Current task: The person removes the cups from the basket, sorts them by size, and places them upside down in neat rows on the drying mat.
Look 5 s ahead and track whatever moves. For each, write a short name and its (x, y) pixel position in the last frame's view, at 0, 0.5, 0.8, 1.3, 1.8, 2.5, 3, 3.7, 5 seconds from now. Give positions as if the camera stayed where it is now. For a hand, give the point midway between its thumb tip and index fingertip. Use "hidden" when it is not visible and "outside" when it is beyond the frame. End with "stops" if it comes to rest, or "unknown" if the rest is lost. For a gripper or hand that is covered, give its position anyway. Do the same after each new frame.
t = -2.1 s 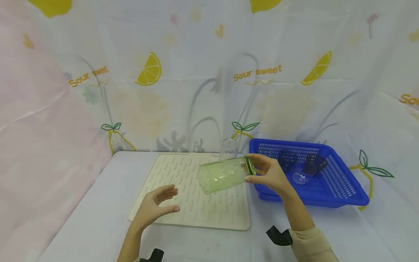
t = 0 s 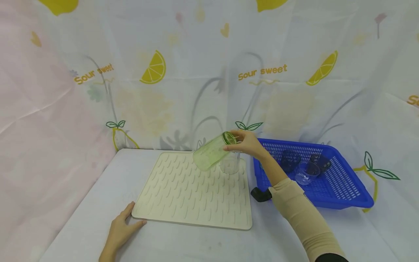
tall green glass: (213, 152) (207, 151) (205, 152) (203, 154) (204, 157) (201, 157) (198, 157) stops
right hand: (222, 140) (211, 139) (206, 141) (200, 145) (199, 146) (195, 146) (193, 146) (193, 145) (213, 152)

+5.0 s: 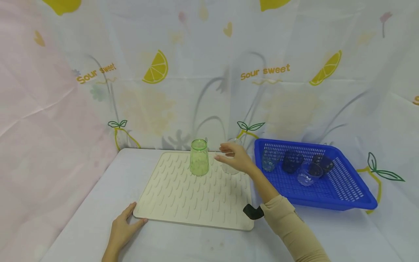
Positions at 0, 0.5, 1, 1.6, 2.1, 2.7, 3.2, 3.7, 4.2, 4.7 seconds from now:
right hand: (215, 152) (229, 158) (248, 155) (266, 146) (270, 141) (270, 143) (266, 147) (265, 153) (267, 163) (267, 160)

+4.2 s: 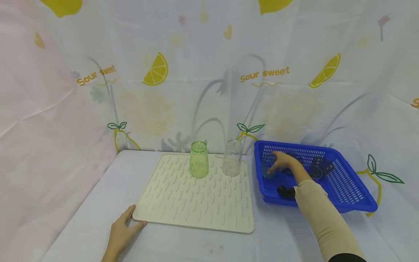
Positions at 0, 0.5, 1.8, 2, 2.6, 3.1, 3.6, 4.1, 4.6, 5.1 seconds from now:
short pale green glass: (269, 166) (268, 164) (267, 149) (267, 149) (264, 149) (262, 152) (257, 155) (250, 157) (242, 164) (235, 169)
left hand: (135, 215) (135, 215) (135, 215) (135, 215) (135, 216) (135, 210) (157, 191) (183, 186) (205, 175) (220, 170)
right hand: (267, 164) (267, 162) (269, 144) (268, 144) (265, 144) (261, 146) (255, 149) (249, 153) (239, 161) (231, 166)

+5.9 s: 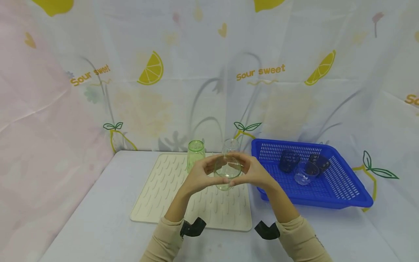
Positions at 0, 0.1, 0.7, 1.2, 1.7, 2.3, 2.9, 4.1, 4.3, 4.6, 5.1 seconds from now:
short pale green glass: (226, 172) (226, 172) (223, 171) (223, 171) (228, 170) (229, 171) (234, 173) (233, 192) (232, 195) (231, 196) (229, 197)
left hand: (223, 168) (223, 169) (219, 166) (219, 165) (215, 168) (217, 176) (207, 184) (147, 211) (144, 216) (142, 215) (139, 214)
right hand: (223, 169) (222, 170) (221, 175) (217, 181) (228, 176) (235, 168) (239, 170) (233, 188) (232, 191) (230, 191) (227, 191)

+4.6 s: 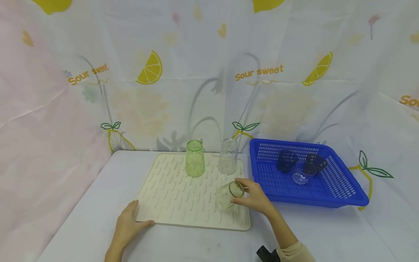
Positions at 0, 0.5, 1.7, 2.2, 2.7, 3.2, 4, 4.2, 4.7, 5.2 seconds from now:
short pale green glass: (230, 196) (228, 197) (221, 190) stops
right hand: (229, 191) (226, 191) (217, 185) (216, 184) (218, 190) (218, 189) (225, 180) (232, 175) (255, 168) (271, 162)

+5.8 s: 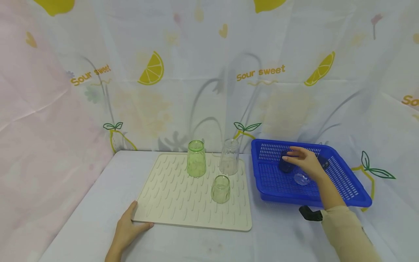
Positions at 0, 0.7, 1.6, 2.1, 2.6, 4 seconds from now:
short dark blue glass: (288, 162) (288, 162) (288, 162) (288, 161) (286, 162) (278, 156)

